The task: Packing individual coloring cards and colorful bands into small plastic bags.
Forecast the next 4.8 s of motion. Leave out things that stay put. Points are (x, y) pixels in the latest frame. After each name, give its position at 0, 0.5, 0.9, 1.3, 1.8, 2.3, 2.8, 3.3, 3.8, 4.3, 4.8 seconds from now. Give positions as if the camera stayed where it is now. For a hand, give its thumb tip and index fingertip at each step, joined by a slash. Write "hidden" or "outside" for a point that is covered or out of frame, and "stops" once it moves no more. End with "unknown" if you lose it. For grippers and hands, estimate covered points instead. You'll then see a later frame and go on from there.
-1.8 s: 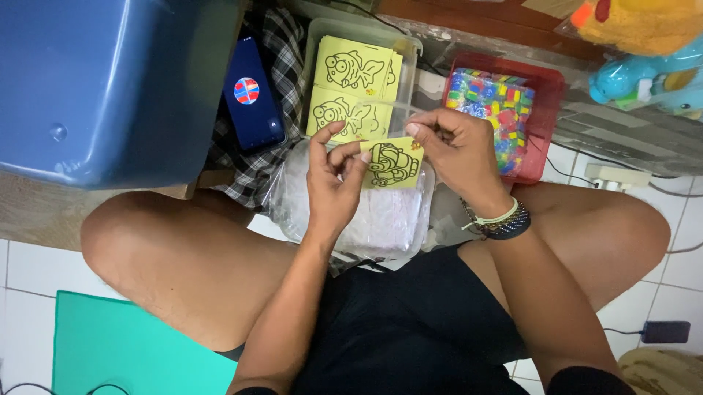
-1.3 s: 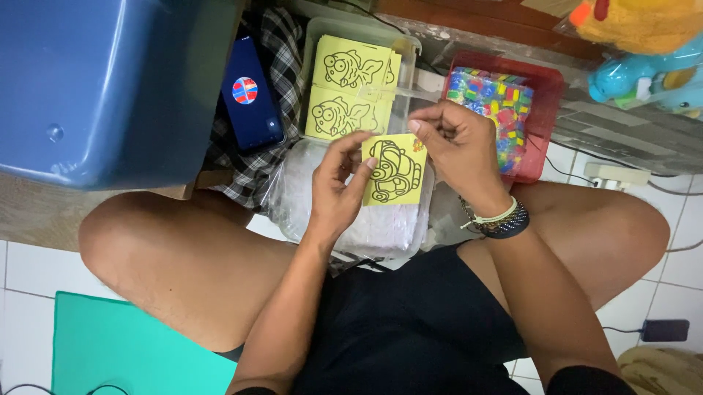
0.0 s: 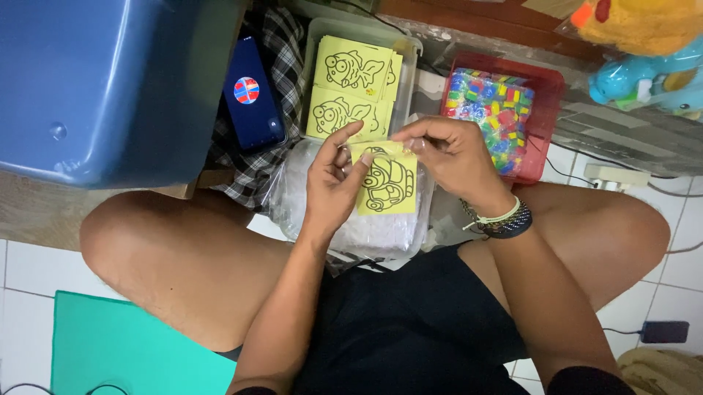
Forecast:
yellow car coloring card in clear bag: (386, 178) (388, 178) (381, 170) (386, 171) (393, 171) (381, 161) (379, 157) (391, 158) (390, 154) (377, 177) (403, 133)
left hand: (368, 158)/(359, 124) (368, 159)/(349, 145) (357, 157)/(356, 131) (365, 160)/(364, 145) (374, 167)/(367, 159) (358, 152)/(350, 151) (360, 153)/(349, 141) (373, 173)/(381, 175) (373, 165)/(378, 167) (360, 176)/(360, 174) (421, 172)/(435, 158)
right hand: (407, 140)/(395, 137) (417, 125)/(426, 108) (399, 145)/(401, 132) (407, 154)/(401, 140) (414, 137)/(415, 134) (399, 173)/(396, 163) (394, 174)/(391, 160) (425, 139)/(430, 99) (411, 164)/(399, 156) (407, 173)/(399, 168) (418, 118)/(417, 126)

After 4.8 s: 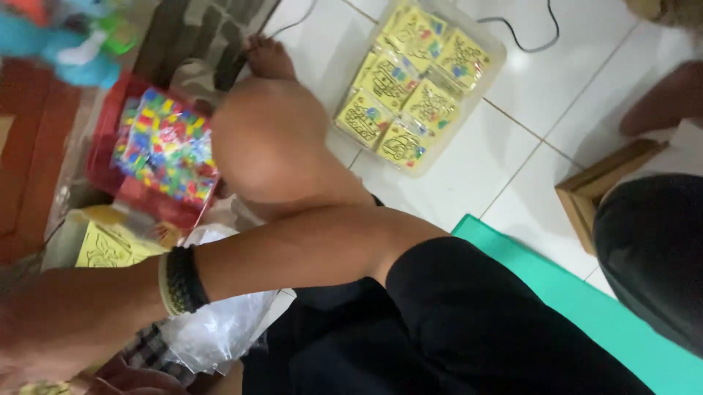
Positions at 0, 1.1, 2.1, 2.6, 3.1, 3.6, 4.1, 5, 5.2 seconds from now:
yellow car coloring card in clear bag: (38, 387) (370, 141) hidden hidden hidden hidden hidden hidden hidden
small clear plastic bag: hidden hidden (189, 320) (126, 379) (80, 382) (79, 374) (52, 387) outside outside
left hand: (113, 346)/(93, 334) (293, 252)/(263, 225) (198, 308)/(179, 306) (114, 358)/(102, 357) (101, 384)/(68, 367) (102, 375)/(91, 360) (99, 380)/(86, 371) outside/(50, 394) (71, 393)/(49, 394)
right hand: (30, 355)/(35, 366) (378, 124)/(379, 116) (290, 65)/(297, 73) outside (58, 368)/(46, 365) (43, 358)/(40, 353) (67, 386)/outside (22, 311)/(16, 314) (113, 292)/(106, 276)

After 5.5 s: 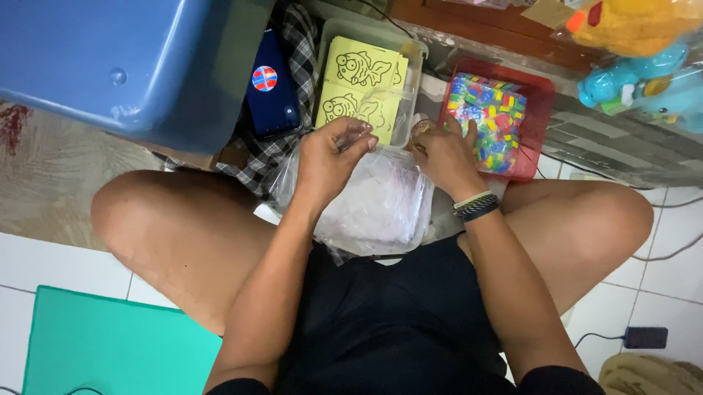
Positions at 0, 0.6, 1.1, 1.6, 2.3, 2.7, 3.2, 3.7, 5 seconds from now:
yellow fish coloring card: (362, 67) (362, 67) (362, 67) (346, 63) (457, 77) (428, 77) (425, 77) (416, 74) (363, 149)
small clear plastic bag: (366, 118) (349, 104) (340, 116) (351, 115) (358, 116) (375, 138) (370, 134) (373, 132) (364, 136)
left hand: (371, 145)/(368, 128) (352, 131)/(347, 118) (343, 148)/(340, 131) (342, 145)/(340, 127) (355, 146)/(351, 134) (372, 160)/(371, 145) (372, 161)/(369, 145) (372, 164)/(370, 148) (363, 150)/(359, 141)
right hand: (414, 152)/(413, 145) (457, 121)/(468, 105) (351, 96)/(360, 72) (363, 71)/(367, 65) (485, 72)/(504, 28) (471, 70)/(484, 63) (463, 65)/(478, 55) (450, 63)/(462, 59) (374, 134)/(375, 113)

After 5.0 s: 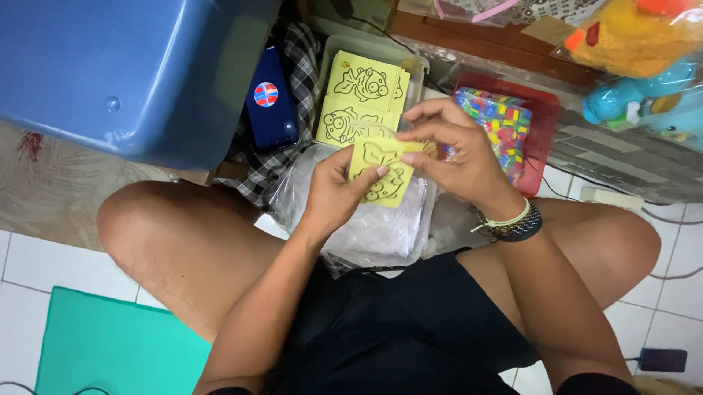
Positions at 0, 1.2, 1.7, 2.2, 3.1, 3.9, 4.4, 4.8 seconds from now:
yellow fish coloring card: (383, 171) (364, 169) (369, 169) (382, 166) (400, 176) (370, 154) (374, 153) (378, 156)
small clear plastic bag: (387, 159) (367, 153) (372, 152) (389, 151) (409, 164) (372, 135) (375, 135) (380, 138)
strip of colorful bands: hidden hidden (495, 113) (507, 122) (440, 163) (385, 139) (387, 139) (391, 143)
left hand: (384, 172)/(381, 164) (365, 168)/(360, 163) (368, 167)/(365, 160) (374, 171)/(373, 159) (394, 182)/(394, 172) (377, 158)/(369, 149) stops
right hand: (398, 158)/(399, 138) (465, 155)/(462, 147) (481, 144)/(477, 135) (522, 115)/(525, 109) (436, 152)/(439, 151) (432, 166)/(432, 157) (430, 176)/(423, 169) (420, 161)/(426, 157)

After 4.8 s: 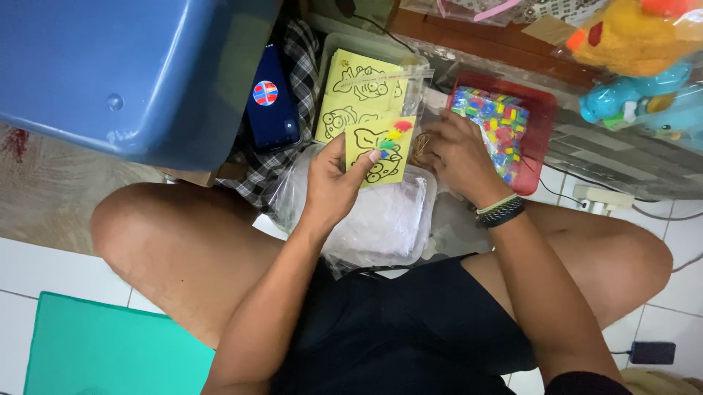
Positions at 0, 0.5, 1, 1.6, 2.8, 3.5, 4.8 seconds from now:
yellow fish coloring card: (379, 153) (387, 156) (396, 168) (391, 165) (395, 169) (387, 164) (427, 148)
small clear plastic bag: (381, 134) (394, 139) (402, 157) (397, 151) (396, 160) (387, 162) (427, 148)
strip of colorful bands: (392, 139) (402, 148) (413, 165) (407, 156) (407, 183) (400, 176) (439, 154)
thin wooden stick: hidden (491, 112) (435, 140) (415, 157) hidden hidden hidden
left hand: (377, 154)/(373, 146) (380, 164)/(379, 150) (393, 174)/(391, 164) (390, 169)/(386, 166) (384, 157)/(389, 140) (371, 151)/(372, 132) (340, 167)/(349, 169)
right hand: (419, 156)/(425, 152) (494, 112)/(501, 117) (450, 127)/(447, 126) (438, 134)/(462, 77) (426, 131)/(431, 121) (418, 147)/(415, 131) (439, 128)/(446, 135)

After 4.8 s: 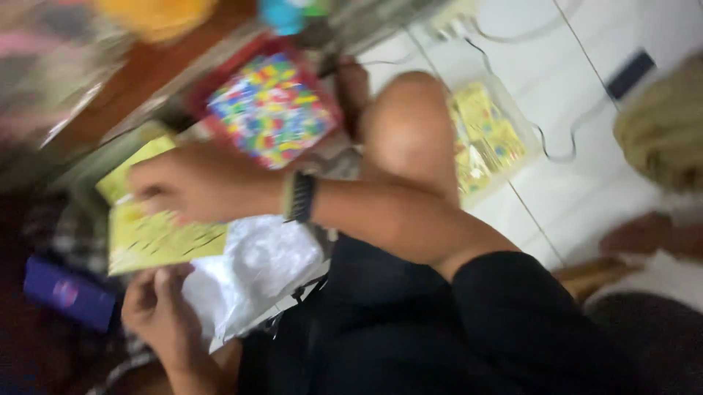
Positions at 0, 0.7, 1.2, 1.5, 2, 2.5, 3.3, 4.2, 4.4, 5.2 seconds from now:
yellow fish coloring card: (165, 230) (549, 132) (522, 129) (506, 117) hidden hidden hidden hidden hidden hidden
small clear plastic bag: (165, 230) (549, 132) (522, 129) (506, 117) hidden hidden hidden hidden hidden hidden
strip of colorful bands: (181, 223) (555, 145) hidden hidden hidden hidden hidden hidden hidden hidden
small clear plastic bag: hidden hidden hidden hidden (225, 235) (183, 263) (122, 218) (137, 238) (158, 229) (125, 249)
left hand: (165, 276)/(174, 270) (234, 243)/(235, 237) (250, 255)/(248, 247) (253, 256)/(244, 239) (225, 242)/(205, 221) (172, 263)/(151, 248) (116, 226)/(105, 205) (149, 240)/(136, 223) (157, 246)/(146, 230) (125, 270)/(109, 252)
right hand: (150, 210)/(165, 205) (578, 120)/(583, 125) (515, 144)/(525, 131) (509, 147)/(510, 119) (469, 99)/(472, 95) (431, 65)/(420, 58) (111, 195)/(104, 187) (98, 225)/(83, 224) (101, 177)/(88, 175) (120, 175)/(99, 146)

